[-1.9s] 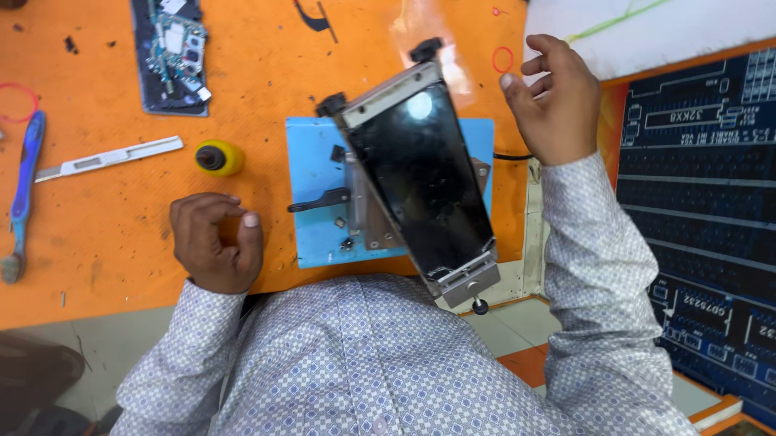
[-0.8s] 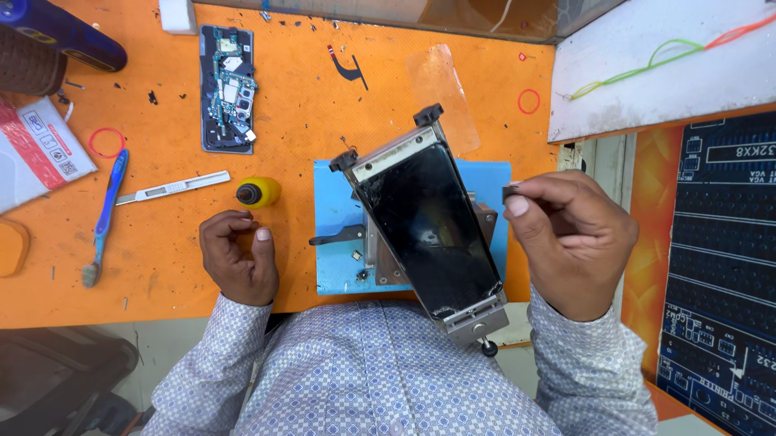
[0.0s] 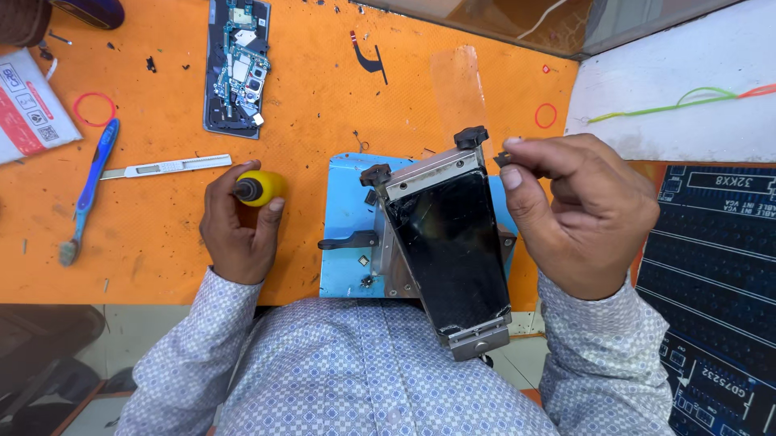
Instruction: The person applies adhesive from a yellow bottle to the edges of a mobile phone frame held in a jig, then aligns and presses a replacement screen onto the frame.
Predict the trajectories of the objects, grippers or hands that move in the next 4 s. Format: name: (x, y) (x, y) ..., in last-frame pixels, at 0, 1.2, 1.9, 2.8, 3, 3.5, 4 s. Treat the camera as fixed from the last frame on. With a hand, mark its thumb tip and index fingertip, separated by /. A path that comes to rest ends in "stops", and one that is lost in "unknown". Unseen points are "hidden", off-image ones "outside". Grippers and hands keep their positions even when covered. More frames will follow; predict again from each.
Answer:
yellow squeeze bottle with black nozzle: (258, 188) (374, 192) (383, 193) (375, 196) (361, 188) (268, 197) (275, 196)
small thin metal blade: (503, 159) (485, 179) (483, 178) (484, 176) (485, 179) stops
left hand: (281, 196)/(249, 167) (347, 189)/(390, 147) (382, 191)/(416, 149) (378, 187)/(413, 156) (354, 184)/(381, 147) (303, 202)/(259, 170) (301, 201)/(265, 175)
right hand: (513, 169)/(522, 146) (502, 184)/(497, 167) (502, 185)/(498, 169) (501, 185)/(497, 166) (500, 186)/(499, 170) (506, 185)/(503, 172) (499, 182)/(499, 167)

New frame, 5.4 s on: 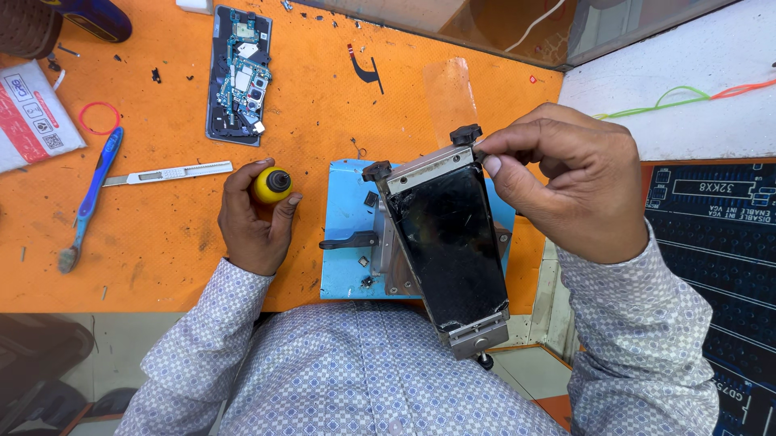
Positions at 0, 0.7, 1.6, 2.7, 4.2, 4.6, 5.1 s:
yellow squeeze bottle with black nozzle: (272, 185) (272, 185) (354, 131) (370, 128) (281, 195) stops
left hand: (298, 193)/(264, 164) (298, 193)/(264, 165) (348, 143)/(381, 104) (361, 141)/(403, 117) (288, 220)/(233, 180) (377, 221)/(373, 188) (454, 177)/(467, 152)

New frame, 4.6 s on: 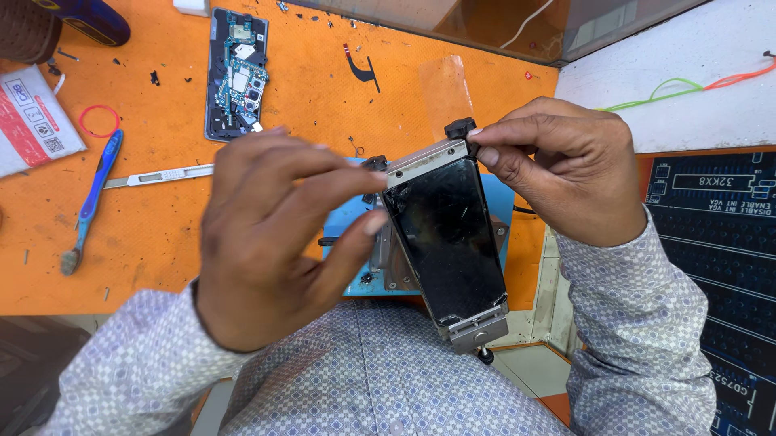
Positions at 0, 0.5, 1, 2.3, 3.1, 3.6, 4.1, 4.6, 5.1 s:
small thin metal blade: (473, 147) (482, 151) (484, 156) hidden hidden hidden hidden hidden (556, 236)
left hand: (371, 213)/(365, 179) (448, 168)/(461, 142) (467, 173)/(464, 153) (255, 132)/(241, 131) (212, 178)/(210, 184) (214, 192)/(217, 187) (249, 216)/(245, 183) (247, 221)/(230, 200) (376, 323)/(376, 258)
right hand: (485, 156)/(480, 136) (493, 159)/(488, 144) (495, 165)/(491, 150) (511, 178)/(492, 159) (509, 170)/(485, 154) (507, 170)/(479, 156) (514, 180)/(488, 160) (517, 199)/(497, 182) (559, 234)/(566, 227)

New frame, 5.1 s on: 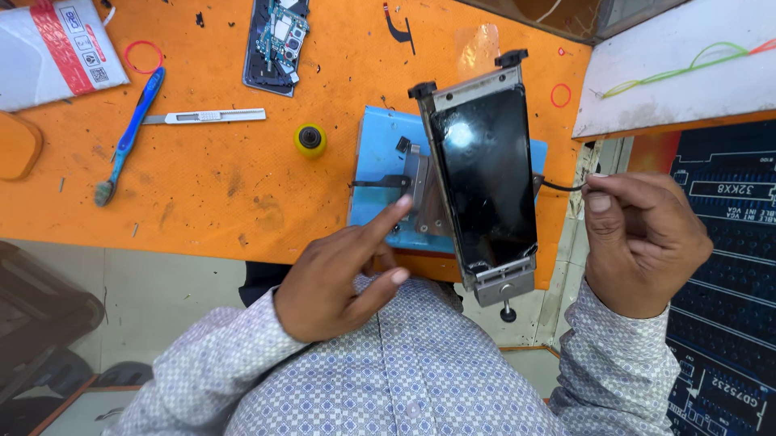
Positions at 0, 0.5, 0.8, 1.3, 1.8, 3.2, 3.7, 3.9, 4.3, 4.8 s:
yellow squeeze bottle with black nozzle: (310, 139) (310, 139) (310, 139) (310, 139) (304, 150) (477, 163) (465, 151) (455, 147) (447, 138) (438, 127)
small thin metal blade: (587, 190) (525, 204) (504, 202) (500, 196) (504, 184) (516, 182) (514, 174) (510, 168) (509, 160) (507, 151)
left hand: (400, 275)/(403, 210) (289, 221)/(250, 198) (301, 198)/(245, 158) (322, 237)/(312, 233) (317, 177)/(269, 133) (430, 173)/(490, 139) (429, 162)/(478, 128) (423, 156)/(469, 124) (412, 150)/(461, 118) (404, 140)/(453, 107)
right hand: (591, 188)/(598, 182) (528, 215)/(533, 199) (510, 213)/(516, 199) (509, 207)/(514, 192) (512, 200)/(517, 184) (521, 198)/(528, 177) (519, 189)/(525, 167) (516, 183)/(521, 162) (517, 173)/(522, 154) (514, 164)/(517, 145)

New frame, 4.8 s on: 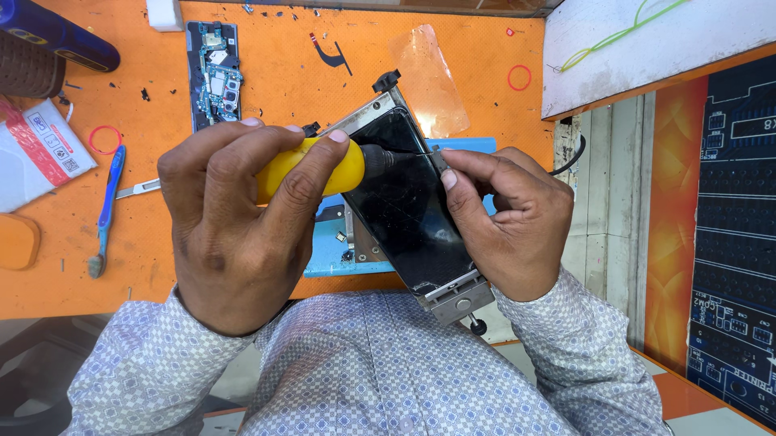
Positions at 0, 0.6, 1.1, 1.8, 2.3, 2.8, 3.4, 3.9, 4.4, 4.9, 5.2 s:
yellow squeeze bottle with black nozzle: (320, 168) (313, 158) (306, 149) (299, 130) (302, 135) (299, 133) (306, 128) (304, 128) (311, 138) (316, 144) (307, 150)
small thin metal blade: (439, 161) (433, 150) (429, 138) (422, 121) (426, 134) (424, 128) (422, 120) (424, 122) (425, 133) (430, 134) (445, 100)
left hand: (311, 178)/(338, 141) (306, 165)/(328, 128) (297, 160)/(321, 121) (274, 152)/(308, 107) (282, 144)/(313, 110) (275, 146)/(309, 111) (278, 139)/(319, 105) (273, 139)/(317, 103) (294, 151)/(328, 108) (303, 157)/(334, 117) (300, 159)/(325, 120)
right hand: (449, 173)/(449, 153) (445, 165)/(445, 143) (441, 152)/(440, 129) (435, 136)/(433, 115) (440, 149)/(436, 128) (438, 143)/(434, 121) (433, 135)/(431, 115) (435, 136)/(432, 117) (438, 148)/(434, 129) (441, 146)/(438, 129) (453, 121)/(452, 100)

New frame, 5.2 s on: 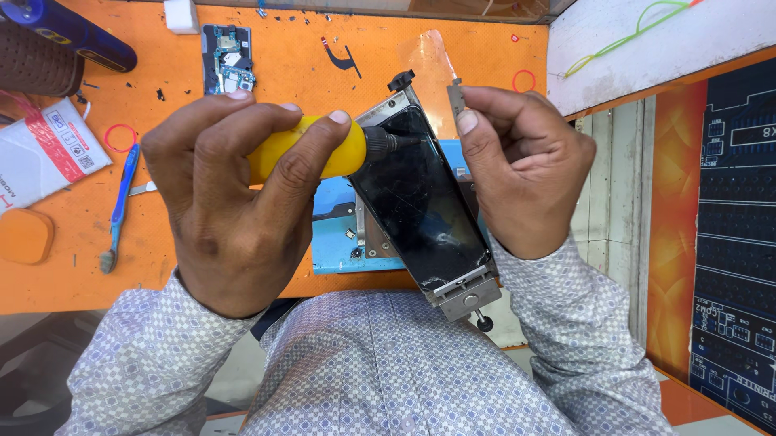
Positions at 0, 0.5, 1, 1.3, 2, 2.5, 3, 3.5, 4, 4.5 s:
yellow squeeze bottle with black nozzle: (320, 149) (333, 152) (337, 156) (337, 158) (346, 159) (352, 165) (365, 175) (379, 187) (389, 201) (403, 217)
small thin metal blade: (456, 101) (454, 164) (453, 168) (452, 170) (448, 162) (448, 167) (457, 177) (467, 190) (472, 202) (485, 218)
left hand: (313, 158)/(341, 119) (319, 164)/(354, 125) (325, 165)/(361, 128) (322, 168)/(361, 131) (328, 170)/(368, 133) (343, 177)/(377, 143) (357, 189)/(393, 157) (375, 201)/(407, 171) (381, 212)/(421, 185) (390, 227)/(433, 202)
right hand: (464, 121)/(462, 101) (464, 176)/(463, 158) (465, 184)/(464, 165) (467, 185)/(465, 164) (461, 176)/(459, 156) (461, 181)/(457, 162) (470, 193)/(467, 172) (478, 205)/(475, 183) (485, 218)/(481, 195) (495, 234)/(493, 211)

